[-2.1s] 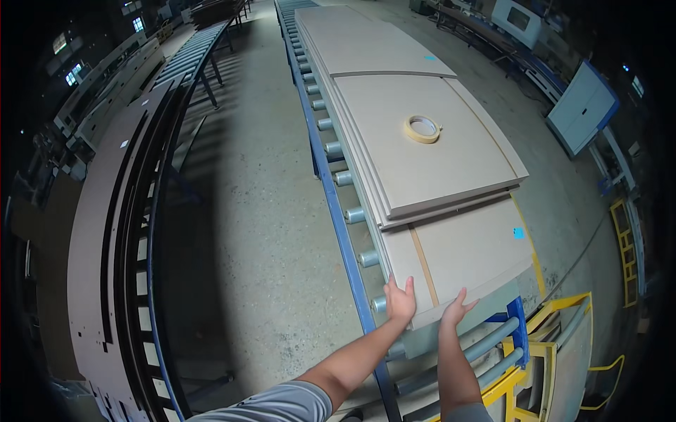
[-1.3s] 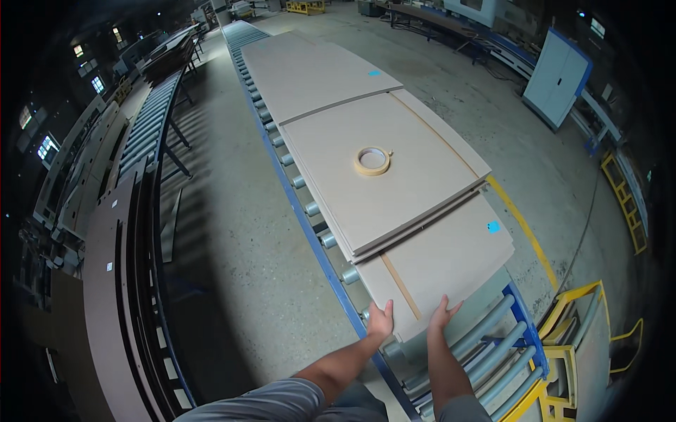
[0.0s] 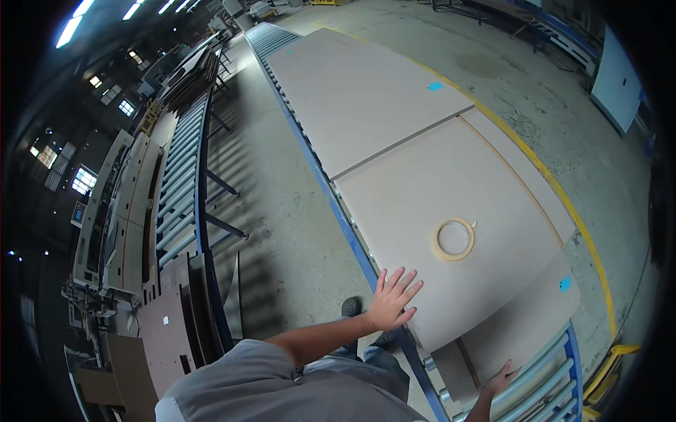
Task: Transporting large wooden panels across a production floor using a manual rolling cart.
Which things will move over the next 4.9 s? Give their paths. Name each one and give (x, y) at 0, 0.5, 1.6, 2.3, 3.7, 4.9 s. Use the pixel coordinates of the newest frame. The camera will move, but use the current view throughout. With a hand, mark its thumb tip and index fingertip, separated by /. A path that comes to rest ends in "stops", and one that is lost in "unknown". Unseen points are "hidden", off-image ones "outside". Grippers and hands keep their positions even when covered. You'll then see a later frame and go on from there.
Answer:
stack of beige wooden panels: (423, 190) (434, 188) (478, 209) stops
left hand: (413, 310)/(419, 282) (376, 275)/(386, 260) (363, 218)/(377, 202) outside unknown
right hand: (511, 362)/(523, 364) (495, 338)/(509, 342) (392, 399)/(400, 391) outside unknown

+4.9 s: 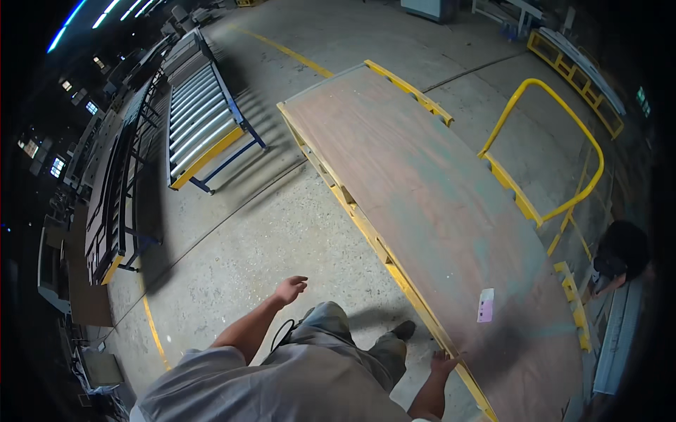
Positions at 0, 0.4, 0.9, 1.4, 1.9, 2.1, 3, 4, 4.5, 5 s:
long plywood board: (444, 216) (442, 225) (443, 225) (447, 228) (455, 253) (471, 248) (478, 158) (419, 110) (379, 80) (357, 63)
left hand: (303, 287)/(305, 282) (318, 317)/(318, 311) (368, 221)/(383, 229) (404, 242)/(404, 249) (427, 201)/(424, 217) (475, 164)/(458, 161) (406, 212)/(408, 187) (309, 81)/(313, 74) (276, 65)/(281, 60) (287, 67)/(292, 71)
right hand: (458, 355)/(447, 350) (469, 349)/(465, 339) (459, 376)/(476, 372) (485, 397)/(496, 397) (559, 398)/(551, 399) (591, 371)/(574, 374) (596, 236)/(611, 252) (562, 160)/(586, 172) (486, 83)/(508, 84) (406, 30)/(421, 29)

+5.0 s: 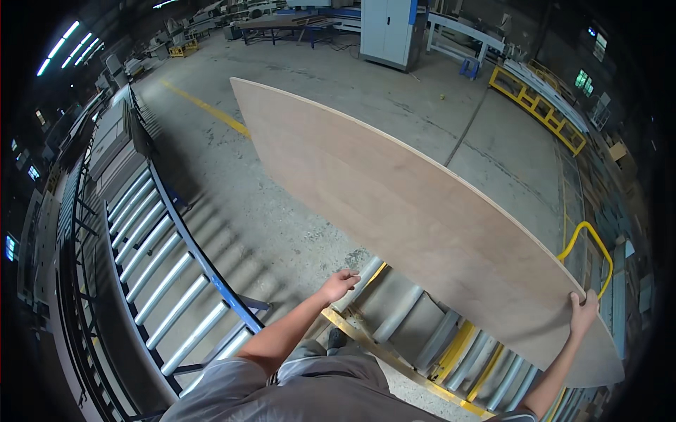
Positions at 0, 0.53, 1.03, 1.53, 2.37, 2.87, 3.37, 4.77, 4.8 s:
long plywood board: (423, 216) (390, 175) (348, 208) (311, 174) (297, 74) (310, 48) (316, 6) (333, 18) (333, 19)
left hand: (359, 276)/(359, 272) (324, 239)/(328, 250) (324, 221)/(339, 230) (297, 213)/(316, 211) (292, 113)/(303, 112) (298, 76)/(307, 75) unknown
right hand: (575, 293)/(586, 297) (510, 226)/(537, 238) (392, 151)/(430, 156) (419, 146)/(454, 160) (341, 19)/(361, 18) (337, 9)/(350, 7) (334, 4)/(345, 3) (357, 16)/(360, 16) (358, 17)/(360, 17)

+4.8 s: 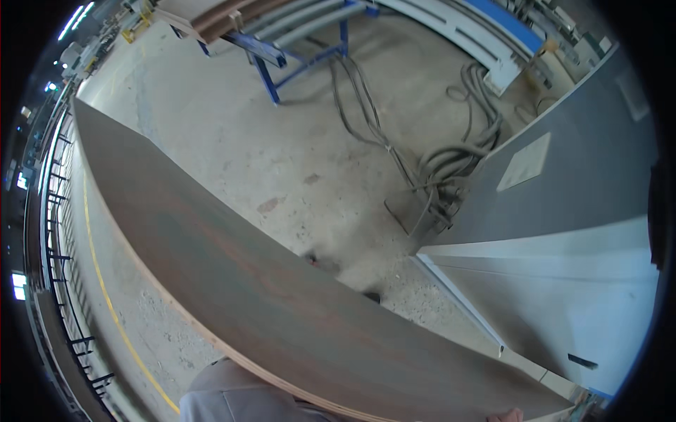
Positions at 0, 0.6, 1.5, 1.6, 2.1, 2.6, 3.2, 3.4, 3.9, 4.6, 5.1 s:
long plywood board: (275, 306) (289, 311) (336, 224) (334, 212) (476, 396) stops
right hand: (476, 417)/(491, 415) (453, 317)/(459, 322) (430, 276)/(440, 275) (431, 272)/(439, 269) (367, 378)/(373, 376) (256, 419)/(258, 415) outside outside outside outside unknown

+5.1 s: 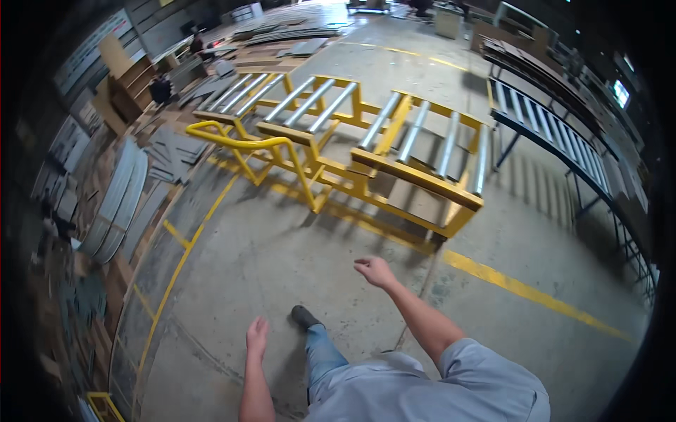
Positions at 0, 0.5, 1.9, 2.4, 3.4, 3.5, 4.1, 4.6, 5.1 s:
yellow roller cart: (312, 127) (303, 121) (306, 118) (312, 117) (315, 120) (314, 120) (317, 117) (305, 118) (299, 114)
left hand: (270, 323)/(263, 315) (217, 148)/(215, 140) (216, 155)/(215, 155) (224, 167)/(221, 166) (214, 151)/(211, 154) (214, 152)/(211, 154) (220, 150)/(218, 151) (205, 151)/(202, 154) (201, 143)/(197, 147)
right hand: (360, 267)/(361, 264) (253, 157)/(260, 159) (253, 164)/(258, 164) (261, 172)/(266, 173) (238, 174)/(246, 173) (238, 173)/(245, 173) (242, 171)/(251, 169) (230, 174)/(238, 174) (228, 162)/(236, 160)

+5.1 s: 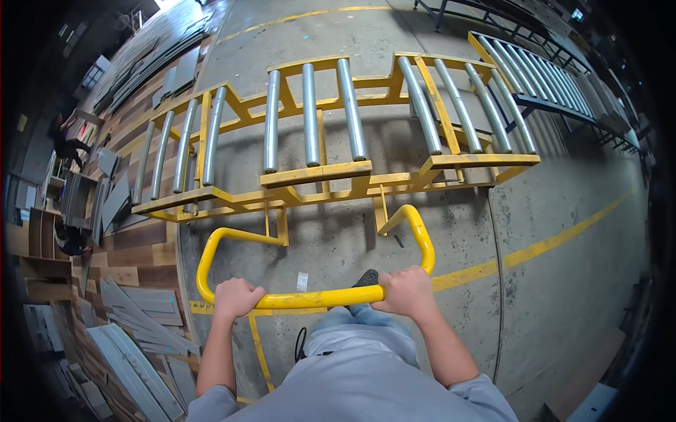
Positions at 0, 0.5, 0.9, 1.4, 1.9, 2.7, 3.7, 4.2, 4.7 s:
yellow roller cart: (313, 127) (319, 128) (325, 126) stops
yellow hinged conveyor stop plate: (489, 60) (489, 60) (489, 60) (489, 60) (489, 60) (489, 60) (485, 43) (481, 40) (489, 41)
left hand: (259, 291)/(251, 297) (262, 278)/(251, 284) (320, 285)/(318, 271) (396, 274)/(413, 242) (390, 245)/(367, 245) (550, 113)/(544, 112) (493, 65)/(484, 61) (497, 68)/(486, 71) (530, 89)/(523, 85)
right hand: (379, 299)/(393, 289) (384, 294)/(396, 280) (375, 291)/(387, 279) (532, 263)/(528, 265) (558, 238)/(554, 241) (597, 187)/(596, 189) (569, 105)/(569, 109) (562, 98)/(562, 101) (557, 97)/(557, 99)

